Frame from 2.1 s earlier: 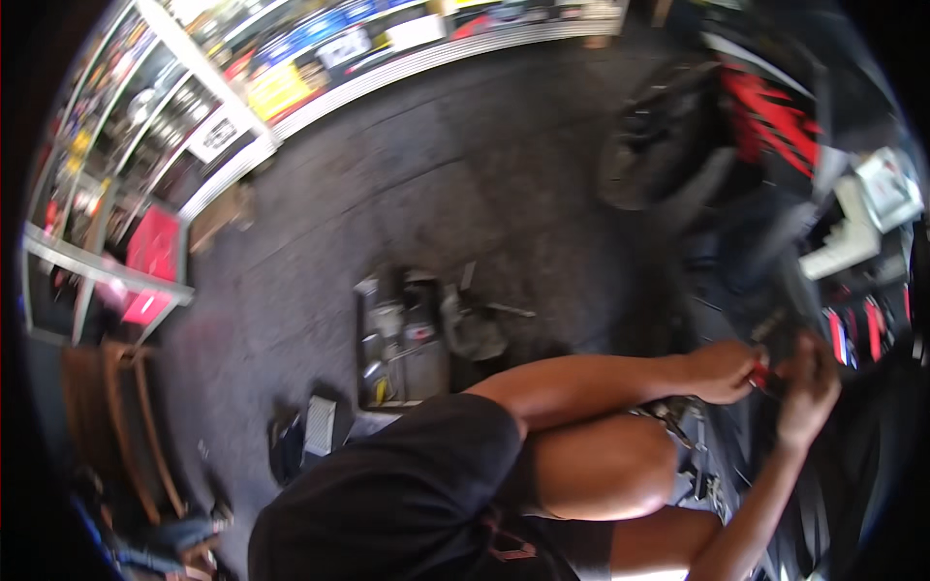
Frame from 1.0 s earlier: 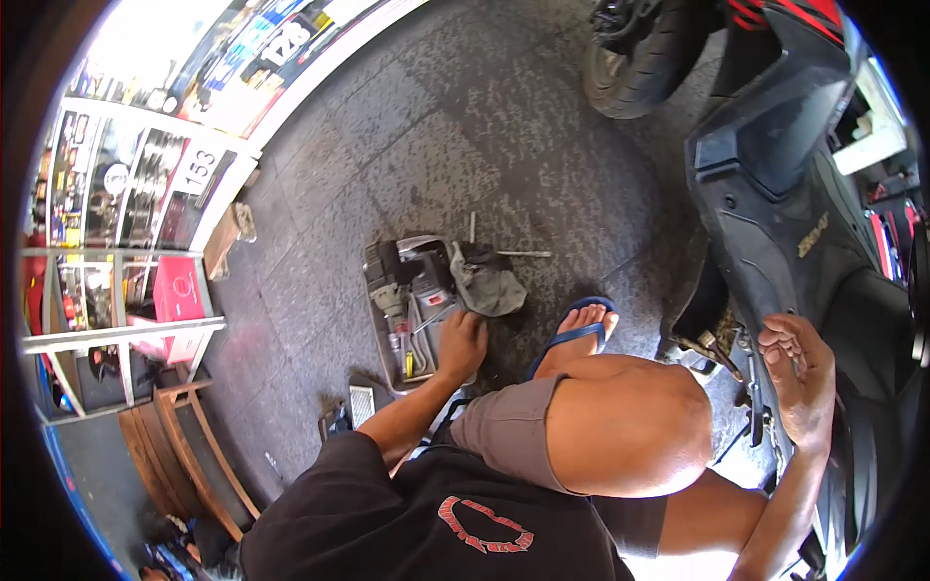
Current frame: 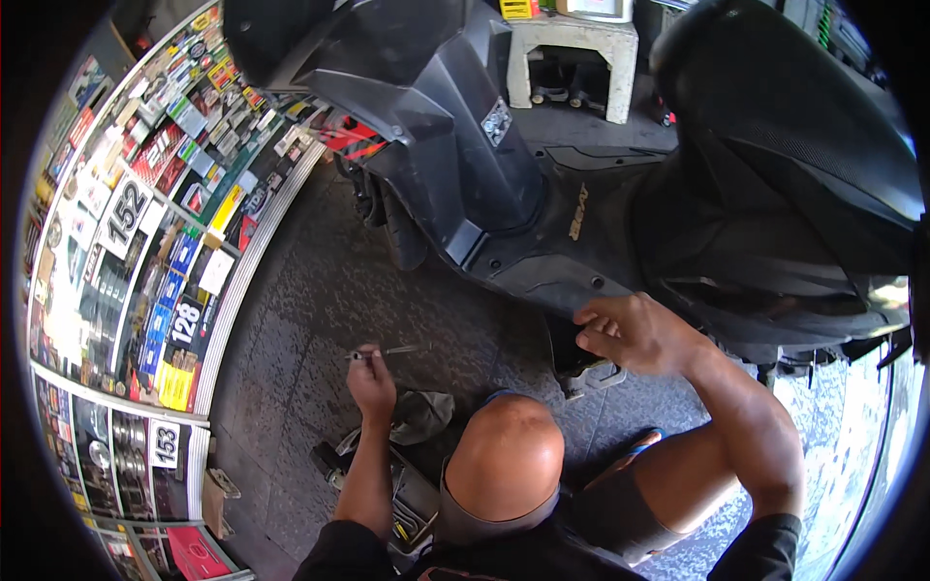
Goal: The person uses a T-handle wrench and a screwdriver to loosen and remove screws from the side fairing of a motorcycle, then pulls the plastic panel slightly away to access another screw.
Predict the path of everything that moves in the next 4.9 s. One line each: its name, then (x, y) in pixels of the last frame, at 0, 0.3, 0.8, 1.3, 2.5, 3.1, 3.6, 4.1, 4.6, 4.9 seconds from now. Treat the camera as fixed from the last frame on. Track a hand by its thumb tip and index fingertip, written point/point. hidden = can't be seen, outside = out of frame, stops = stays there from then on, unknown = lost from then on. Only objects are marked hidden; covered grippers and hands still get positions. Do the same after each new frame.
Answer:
steel T-handle wrench: (395, 350) (508, 277) (665, 242) (627, 250) (619, 254) (618, 229) (604, 225) (608, 238) (619, 232) (608, 249)
left hand: (376, 352)/(376, 352) (460, 303)/(446, 301) (569, 285)/(575, 265) (592, 262)/(596, 245) (606, 264)/(602, 265) (607, 224)/(604, 240) (610, 218)/(605, 249) (608, 238)/(605, 256) stops
right hand: (584, 336)/(585, 323) (564, 298)/(553, 293) (586, 208)/(576, 190) (581, 230)/(570, 211) (591, 236)/(588, 218) (560, 263)/(556, 231) (601, 225)/(616, 214) (594, 217)/(607, 203) (582, 215)/(590, 191) (561, 256)/(565, 229)

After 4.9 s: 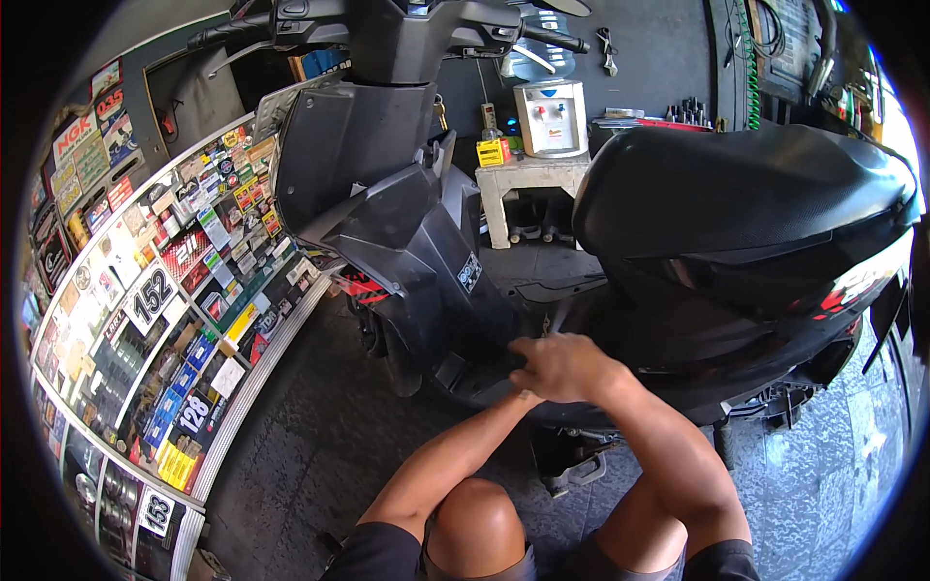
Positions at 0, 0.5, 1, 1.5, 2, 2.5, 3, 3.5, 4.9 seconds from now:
steel T-handle wrench: (543, 357) (537, 345) (546, 357) (536, 352) (542, 346) (551, 350) (545, 364) (548, 354) (545, 380)
left hand: (569, 356)/(569, 367) (567, 362)/(567, 375) (571, 366)/(571, 377) (574, 371)/(570, 379) (578, 374)/(577, 378) (577, 375)/(577, 374) (573, 387)/(571, 372) (539, 363)/(556, 349) (514, 325)/(528, 339)
right hand: (522, 370)/(526, 349) (536, 362)/(543, 343) (540, 345)/(553, 332) (534, 341)/(542, 328) (528, 349)/(538, 338) (516, 358)/(514, 341) (537, 346)/(528, 335) (544, 344)/(552, 334) (624, 395)/(617, 377)

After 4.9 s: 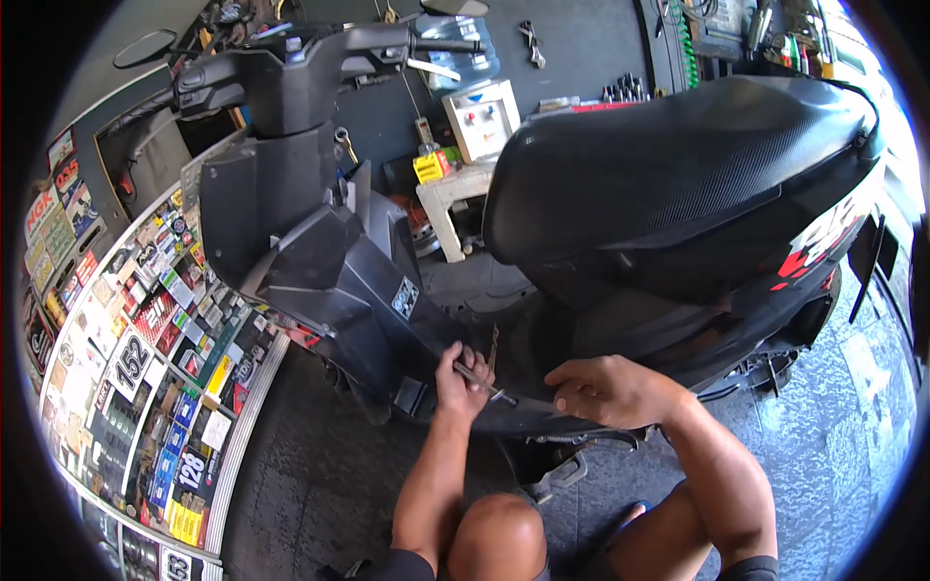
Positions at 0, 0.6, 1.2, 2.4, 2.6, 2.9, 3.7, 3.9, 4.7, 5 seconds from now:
steel T-handle wrench: (496, 392) (481, 366) (473, 372) (454, 372) (465, 361) (471, 362) (448, 360) (465, 358) (468, 365) (477, 360)
left hand: (455, 342)/(471, 354) (508, 345)/(492, 354) (475, 341)/(487, 356) (443, 335)/(461, 341) (461, 331)/(466, 336) (474, 338)/(480, 328) (454, 336)/(463, 330) (484, 342)/(486, 339) (467, 337)/(480, 348) (496, 347)/(504, 346)
right hand: (564, 404)/(558, 383) (664, 430)/(662, 418) (692, 427)/(719, 418) (666, 427)/(684, 435) (677, 429)/(693, 437) (669, 429)/(683, 438) (665, 428)/(679, 433) (668, 429)/(682, 434) (679, 434)/(698, 437) (685, 430)/(708, 432)

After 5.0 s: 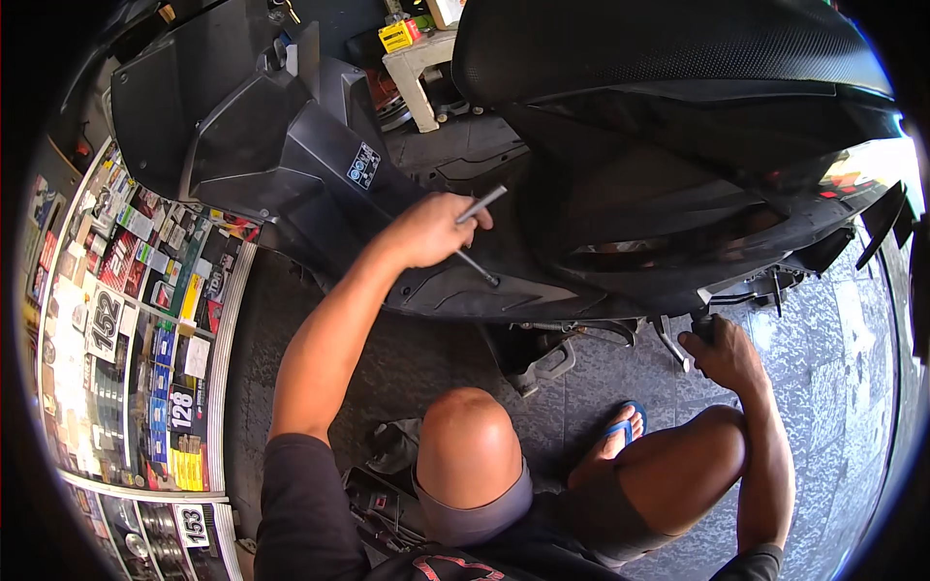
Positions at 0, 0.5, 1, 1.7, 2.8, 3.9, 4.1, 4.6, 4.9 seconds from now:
steel T-handle wrench: (448, 237) (442, 238) (439, 239) (444, 245) (463, 234) (470, 235) (473, 221) (485, 231) (494, 225)
left hand: (470, 220)/(480, 219) (426, 219)/(451, 209) (464, 219)/(472, 215) (425, 213)/(453, 218) (468, 227)/(482, 241) (519, 234)/(519, 238) (515, 219)/(519, 225) (519, 224)/(521, 240) (526, 224)/(527, 240)
right hand: (687, 336)/(708, 341) (687, 335)/(706, 342) (684, 335)/(707, 344) (688, 335)/(705, 343) (685, 358)/(712, 338) (451, 244)/(464, 220) (455, 222)/(475, 207) (474, 241)/(488, 209) (474, 220)/(483, 204)

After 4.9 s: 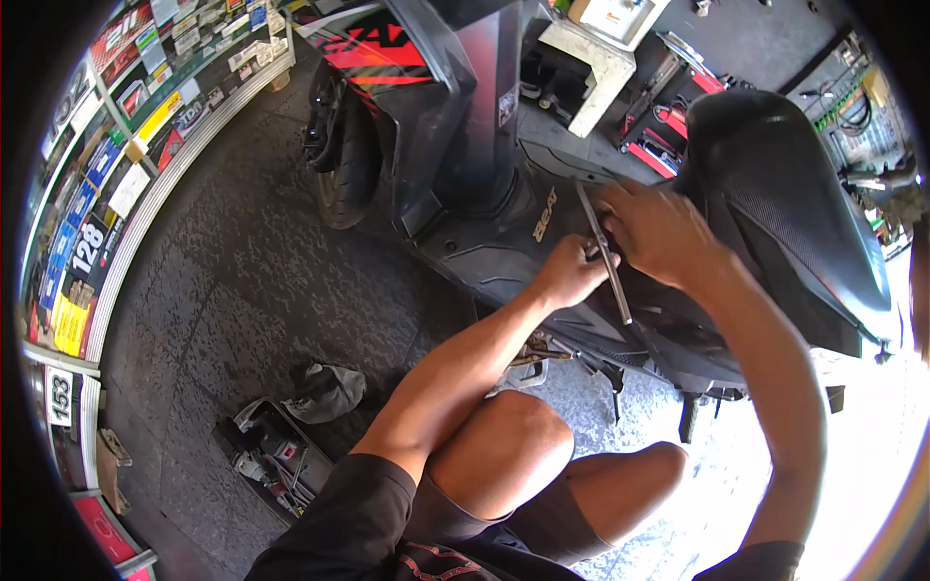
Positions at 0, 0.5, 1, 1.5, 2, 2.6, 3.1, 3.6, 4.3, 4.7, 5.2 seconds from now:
steel T-handle wrench: (600, 247) (593, 249) (570, 243) (593, 248) (578, 249) (583, 254) (585, 261) (588, 264) (593, 268) (578, 249) (576, 244)
left hand: (618, 260)/(608, 273) (609, 265)/(612, 269) (596, 249)/(579, 269) (620, 242)/(609, 258) (610, 260)/(605, 254) (607, 262)/(600, 266) (613, 254)/(610, 252) (603, 253)/(597, 251) (608, 263)/(603, 269) (595, 264)/(597, 261) (587, 249)/(592, 249)
right hand: (604, 238)/(614, 228) (592, 231)/(623, 261) (593, 216)/(616, 220) (562, 173)/(591, 156) (558, 122)/(591, 77) (588, 269)/(608, 249) (547, 224)/(541, 198) (534, 243)/(545, 214) (564, 221)/(558, 184) (545, 250)/(541, 208) (568, 259)/(554, 221)

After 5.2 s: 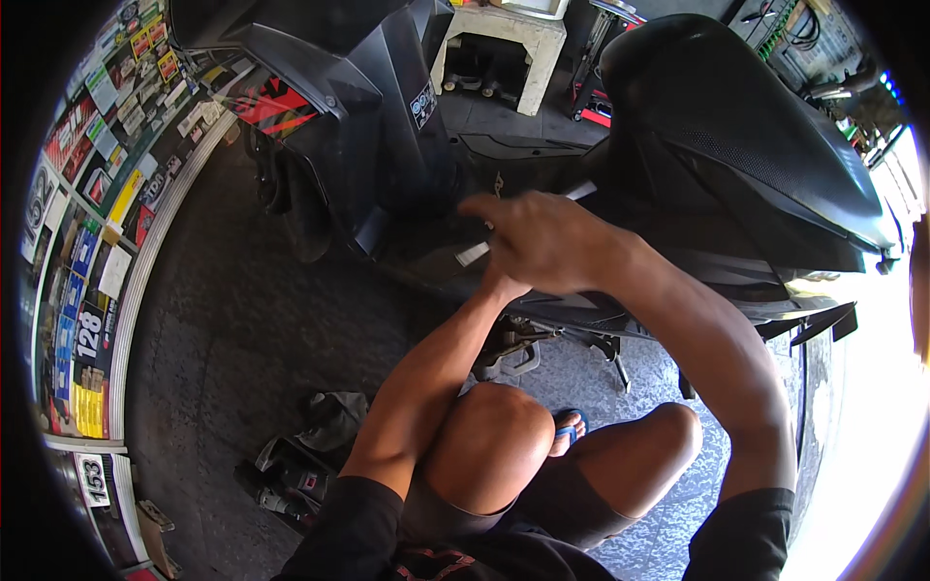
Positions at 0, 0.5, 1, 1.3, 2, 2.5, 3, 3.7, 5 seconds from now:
steel T-handle wrench: (526, 225) (535, 215) (505, 223) (523, 226) (496, 223) (426, 191) (406, 203) (421, 221) (435, 222)
left hand: (544, 228)/(550, 226) (550, 240)/(542, 252) (520, 214)/(530, 215) (538, 209)/(550, 202) (504, 175)/(501, 193) (452, 146)/(451, 166) (431, 163)/(432, 177) (444, 228)/(426, 222) (458, 227)/(448, 230)
right hand: (511, 243)/(492, 209) (562, 228)/(573, 218) (605, 293)/(601, 274) (653, 348)/(646, 328) (698, 354)/(698, 353) (698, 365)/(707, 361) (701, 369)/(711, 364) (699, 364)/(705, 363) (694, 344)/(691, 346)

